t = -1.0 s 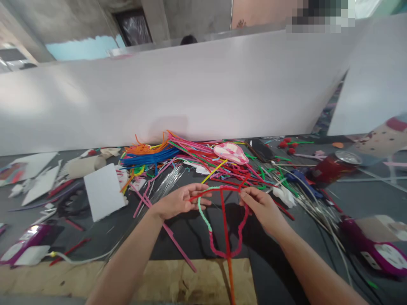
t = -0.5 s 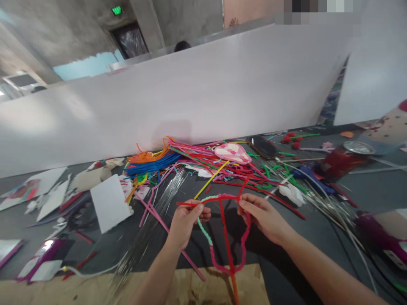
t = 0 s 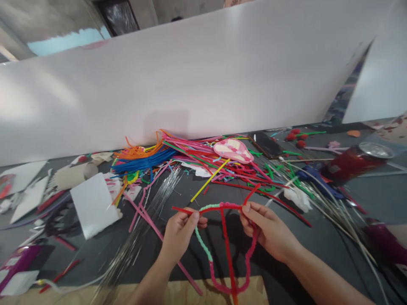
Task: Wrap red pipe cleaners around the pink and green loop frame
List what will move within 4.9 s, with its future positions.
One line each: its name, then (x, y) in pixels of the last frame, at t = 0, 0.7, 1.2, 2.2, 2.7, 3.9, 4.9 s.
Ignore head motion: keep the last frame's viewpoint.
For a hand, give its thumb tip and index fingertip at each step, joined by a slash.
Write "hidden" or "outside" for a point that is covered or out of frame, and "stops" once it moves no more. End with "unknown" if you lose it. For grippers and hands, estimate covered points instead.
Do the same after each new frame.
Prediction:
pink and green pipe cleaner loop frame with red crosspieces: (226, 242) (224, 240) (222, 239) (216, 240) (213, 234) (223, 241) (224, 233)
long red pipe cleaner: (279, 200) (279, 200) (279, 200) (284, 210) (271, 180) (276, 196) (276, 196)
left hand: (198, 212)/(201, 217) (198, 210)/(199, 219) (208, 221)/(210, 213) (203, 217)/(198, 215) (199, 214)/(193, 213) (209, 217)/(209, 215) (205, 216)/(206, 210)
right hand: (242, 206)/(245, 216) (239, 206)/(243, 217) (250, 202)/(243, 204) (272, 210)/(265, 211) (269, 184)/(264, 183) (235, 206)/(231, 205) (236, 203)/(232, 203)

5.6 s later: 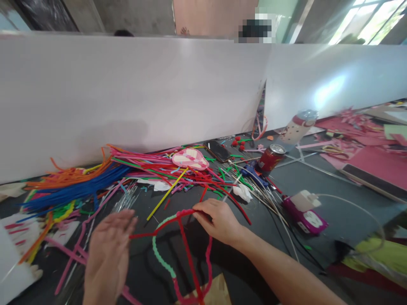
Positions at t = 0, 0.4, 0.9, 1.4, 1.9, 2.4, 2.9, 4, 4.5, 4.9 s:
pink and green pipe cleaner loop frame with red crosspieces: (187, 252) (187, 263) (182, 262) (180, 264) (180, 264) (174, 267) (175, 269) (177, 270) stops
left hand: (133, 232)/(123, 217) (189, 226)/(191, 210) (185, 222)/(190, 223) (186, 224)/(189, 228) (183, 222)/(188, 227) (182, 225)/(186, 229) (182, 227)/(185, 234) (179, 230)/(188, 234) (182, 230)/(193, 232) (189, 231)/(197, 234)
right hand: (196, 215)/(191, 213) (194, 227)/(184, 212) (204, 209)/(194, 202) (198, 217)/(193, 219) (192, 233)/(191, 239) (199, 218)/(193, 217) (192, 242)/(190, 244) (191, 227)/(194, 235) (186, 243)/(189, 248) (185, 252)/(193, 258)

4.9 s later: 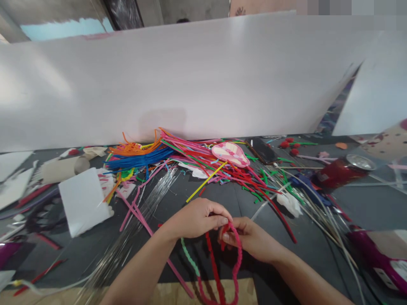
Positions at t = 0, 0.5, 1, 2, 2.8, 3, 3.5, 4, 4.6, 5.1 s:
left hand: (227, 220)/(233, 225) (222, 215)/(227, 222) (225, 217)/(230, 222) (228, 218)/(233, 223) (222, 219)/(223, 230) (222, 220)/(225, 230) (225, 220)/(229, 226) (225, 219)/(228, 226) (228, 222)/(229, 228) (223, 219)/(219, 228)
right hand: (221, 237)/(226, 245) (235, 233)/(225, 229) (236, 227)/(228, 231) (225, 226)/(225, 229) (234, 235)/(223, 227) (230, 232)/(221, 227) (235, 231)/(231, 232) (232, 212)/(235, 221) (222, 231)/(221, 236) (228, 243)/(224, 225)

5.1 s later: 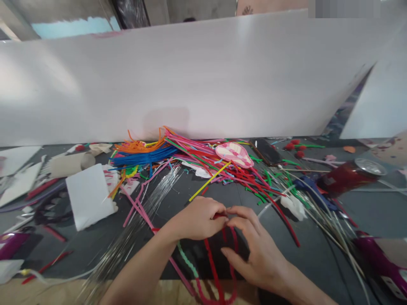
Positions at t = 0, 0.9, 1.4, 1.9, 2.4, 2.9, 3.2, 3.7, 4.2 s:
left hand: (225, 218)/(221, 227) (226, 219)/(227, 226) (229, 220)/(233, 228) (225, 216)/(223, 226) (228, 216)/(229, 223) stops
right hand: (231, 242)/(227, 225) (233, 215)/(237, 223) (227, 230)/(224, 234) (231, 240)/(224, 219) (236, 223)/(234, 225) (229, 225)/(229, 232) (233, 218)/(230, 221) (227, 234)/(230, 232) (232, 218)/(232, 230)

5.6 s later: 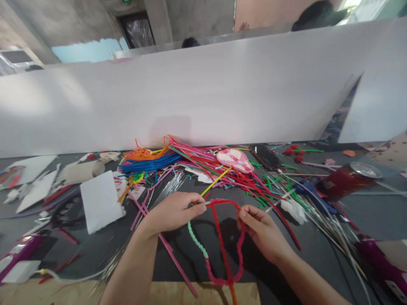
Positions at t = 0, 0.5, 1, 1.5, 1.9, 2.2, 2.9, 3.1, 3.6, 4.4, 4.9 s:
pink and green pipe cleaner loop frame with red crosspieces: (220, 237) (236, 257) (245, 257) (243, 255) (243, 255) (244, 255) (245, 257) (245, 259) (202, 248) (172, 256) (213, 247)
left hand: (205, 206)/(206, 208) (217, 220)/(220, 225) (206, 219)/(214, 212) (212, 228)/(215, 215) (221, 221)/(222, 226) (221, 222)/(222, 232) (222, 227)/(221, 237) (222, 228)/(222, 238) (195, 209)/(195, 216) (195, 215)/(196, 223) (202, 209)/(201, 217)
right hand: (239, 212)/(240, 220) (246, 205)/(236, 211) (241, 213)/(236, 217) (242, 216)/(235, 216) (242, 216)/(236, 216) (241, 216)/(235, 216) (239, 219)/(236, 218) (240, 218)/(237, 225) (245, 211)/(236, 212) (234, 224)/(229, 221) (258, 201)/(250, 197)

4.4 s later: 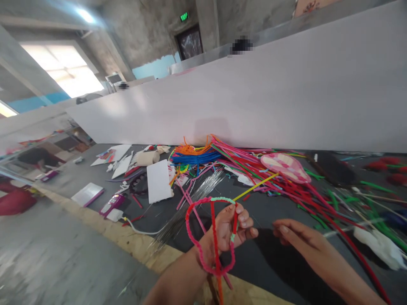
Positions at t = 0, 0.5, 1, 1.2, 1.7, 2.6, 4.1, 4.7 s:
pink and green pipe cleaner loop frame with red crosspieces: (214, 235) (253, 242) (263, 257) (268, 259) (273, 262) (275, 260) (277, 261) (269, 261)
left hand: (237, 206)/(237, 214) (244, 203)/(241, 211) (254, 214)/(250, 225) (257, 218)/(253, 230) (259, 218)/(260, 238) (260, 246)/(258, 231) (270, 232)/(265, 243) (256, 229)/(260, 223)
right hand: (280, 227)/(271, 225) (318, 210)/(304, 204) (262, 221)/(254, 209) (262, 223)/(254, 215) (266, 224)/(259, 223) (270, 216)/(264, 218) (273, 215)/(266, 218) (270, 217)/(264, 219)

